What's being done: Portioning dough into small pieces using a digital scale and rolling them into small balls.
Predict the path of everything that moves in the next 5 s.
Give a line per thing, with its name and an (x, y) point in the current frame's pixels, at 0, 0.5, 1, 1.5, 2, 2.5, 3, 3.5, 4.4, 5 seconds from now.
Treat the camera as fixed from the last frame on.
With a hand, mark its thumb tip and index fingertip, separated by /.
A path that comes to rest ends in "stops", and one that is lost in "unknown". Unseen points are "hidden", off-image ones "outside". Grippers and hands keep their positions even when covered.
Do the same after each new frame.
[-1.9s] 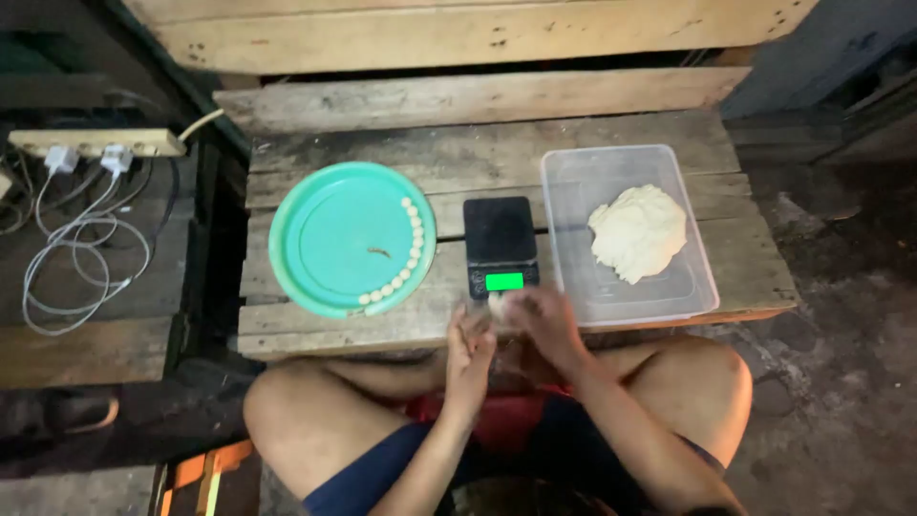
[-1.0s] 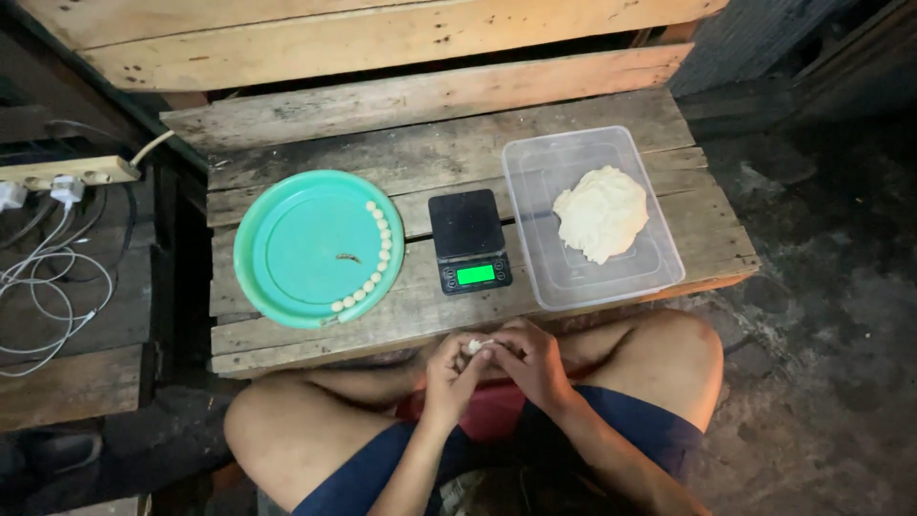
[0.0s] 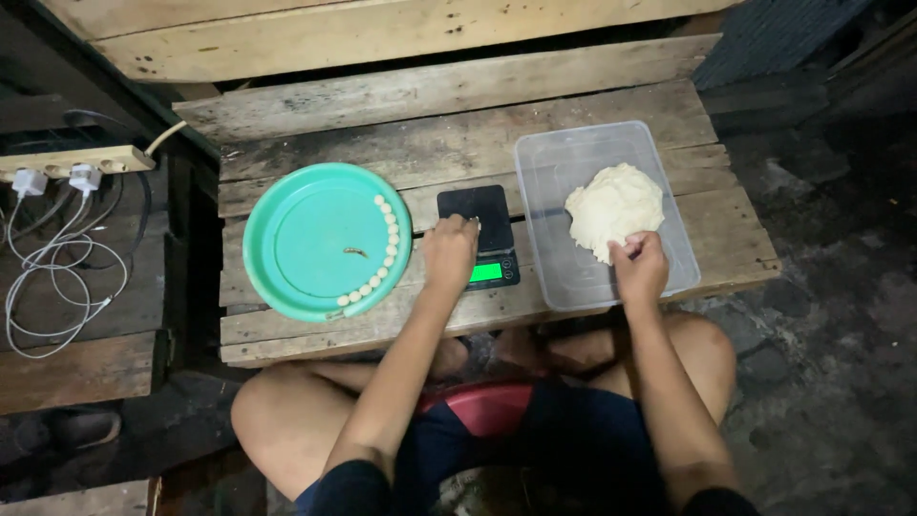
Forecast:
small piece of dough: (474, 224) (483, 227) (483, 227) (483, 227) (481, 226) (476, 252) (476, 333) (467, 332) (470, 222) (465, 223)
left hand: (474, 233)/(475, 227) (469, 264)/(467, 269) (432, 320)/(429, 336) (428, 318)/(430, 321) (431, 321)/(432, 322) (443, 324)/(441, 313) (480, 336)/(483, 335) (466, 325)/(467, 327) (469, 238)/(469, 218) (435, 304)/(431, 306)
right hand: (613, 245)/(630, 243) (606, 252)/(621, 255) (567, 270)/(571, 269) (572, 263)/(572, 268) (492, 227)/(476, 211) (477, 260)/(473, 246) (482, 336)/(479, 325) (516, 332)/(525, 338) (602, 238)/(615, 234) (609, 231)/(618, 234)

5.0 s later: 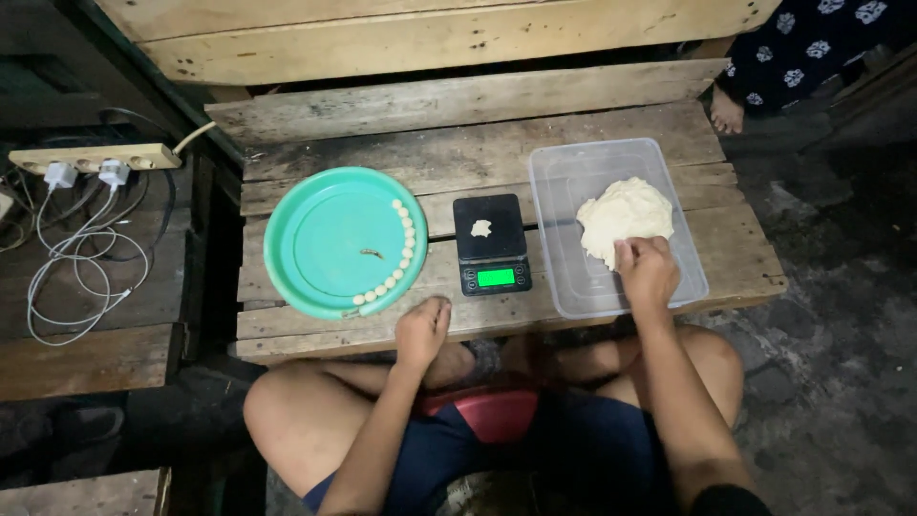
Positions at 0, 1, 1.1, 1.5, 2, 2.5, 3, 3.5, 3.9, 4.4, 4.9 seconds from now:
small piece of dough: (481, 228) (481, 228) (481, 228) (481, 228) (480, 260) (503, 330) (484, 341) (462, 344) (468, 270) (479, 255) (490, 240)
left hand: (450, 306)/(445, 308) (449, 308)/(445, 314) (450, 308)/(444, 315) (452, 308)/(444, 320) (460, 312)/(446, 290) (504, 329)/(507, 330) (480, 334)/(485, 336) (456, 337)/(461, 337) (485, 273)/(473, 259) (488, 241)/(484, 241) (495, 250)/(485, 240)
right hand: (621, 242)/(630, 245) (628, 244)/(639, 246) (630, 242)/(647, 236) (507, 222)/(502, 207) (485, 261)/(484, 253) (506, 332)/(504, 320) (525, 343)/(525, 350) (625, 239)/(629, 245) (588, 265)/(601, 268) (581, 272)/(591, 271) (581, 271)/(590, 273)

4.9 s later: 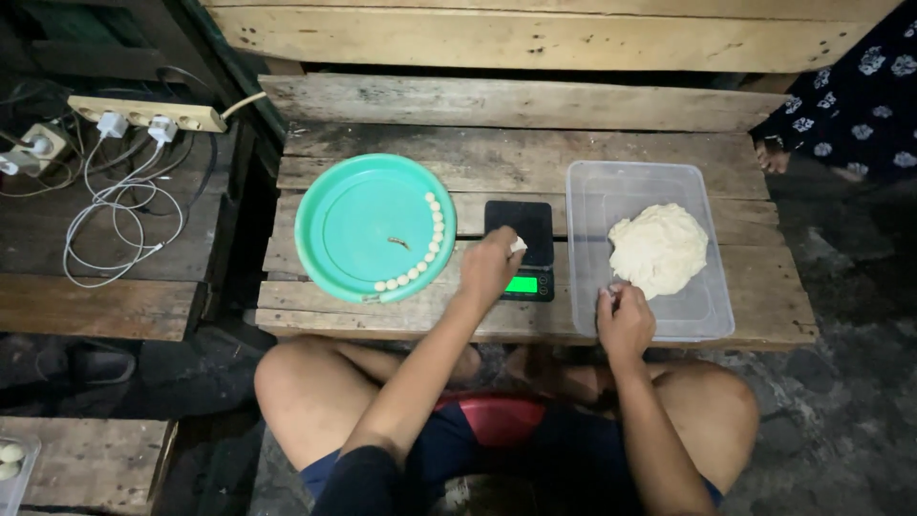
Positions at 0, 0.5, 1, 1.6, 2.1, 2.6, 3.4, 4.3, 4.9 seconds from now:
left hand: (521, 255)/(512, 244) (457, 311)/(446, 322) (455, 309)/(447, 322) (457, 313)/(448, 325) (458, 314)/(448, 326) (458, 313)/(448, 324) (458, 313)/(446, 327) (458, 312)/(450, 319) (457, 311)/(450, 320)
right hand: (604, 289)/(613, 292) (605, 289)/(613, 295) (605, 290)/(614, 297) (641, 285)/(649, 275) (644, 286)/(640, 280) (627, 263)/(625, 255) (537, 243)/(541, 237) (651, 283)/(655, 283) (563, 258)/(557, 258)

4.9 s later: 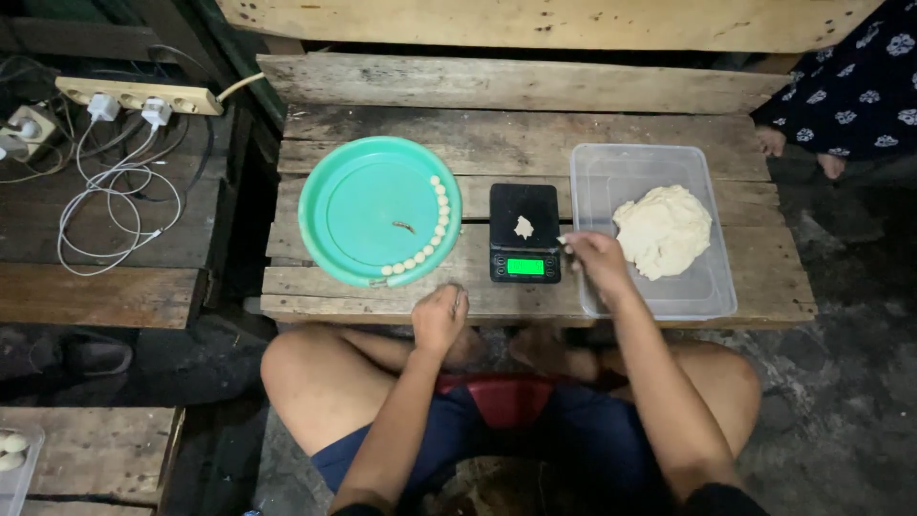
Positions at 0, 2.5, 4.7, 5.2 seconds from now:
left hand: (463, 293)/(456, 302) (539, 488)/(533, 496) (544, 350)/(554, 322) (513, 354)/(557, 301)
right hand: (569, 239)/(562, 239) (592, 269)/(597, 270) (559, 368)/(571, 318) (547, 446)/(549, 367)

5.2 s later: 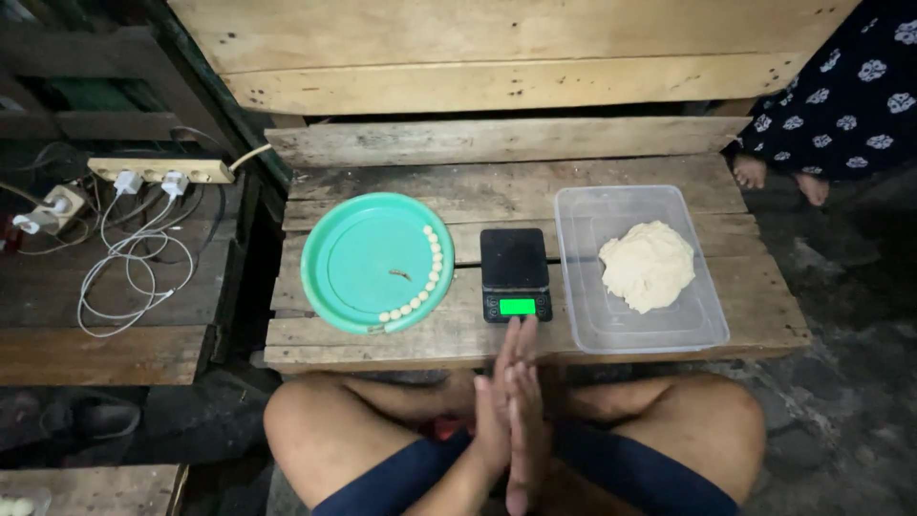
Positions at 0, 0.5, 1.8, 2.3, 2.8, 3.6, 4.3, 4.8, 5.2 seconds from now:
small piece of dough: hidden hidden hidden (521, 420) hidden hidden (530, 404) (526, 406) (523, 408)
left hand: (488, 383)/(531, 331) (544, 424)/(548, 350) (529, 410)/(561, 355) (498, 389)/(538, 342) (516, 387)/(555, 350) (533, 388)/(536, 350) (532, 384)/(533, 347) (521, 449)/(532, 393) (533, 397)/(539, 366)
right hand: (527, 475)/(524, 395) (533, 467)/(563, 370) (549, 397)/(557, 354) (524, 423)/(547, 365) (519, 380)/(534, 351) (539, 384)/(565, 354) (536, 405)/(556, 352) (536, 397)/(560, 350) (525, 415)/(564, 340)

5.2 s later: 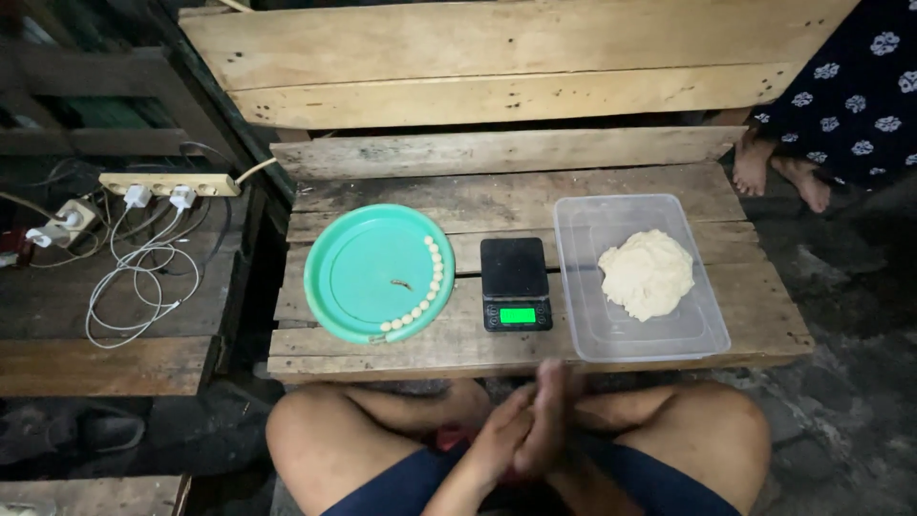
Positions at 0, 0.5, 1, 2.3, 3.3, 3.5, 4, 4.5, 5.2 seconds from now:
small piece of dough: (523, 419) (519, 422) hidden (374, 326) stops
left hand: (533, 409)/(540, 378) (514, 394)/(529, 366) (494, 397)/(500, 390) (370, 331)/(376, 325) (590, 413)/(591, 390) (605, 414)/(610, 372) (602, 390)/(612, 361) stops
right hand: (525, 426)/(563, 351) (523, 406)/(555, 348) (498, 464)/(503, 390) (555, 371)/(578, 343) (641, 312)/(659, 294) (637, 312)/(666, 296) (640, 316)/(650, 301) (642, 324)/(640, 310) (637, 324)/(633, 312)

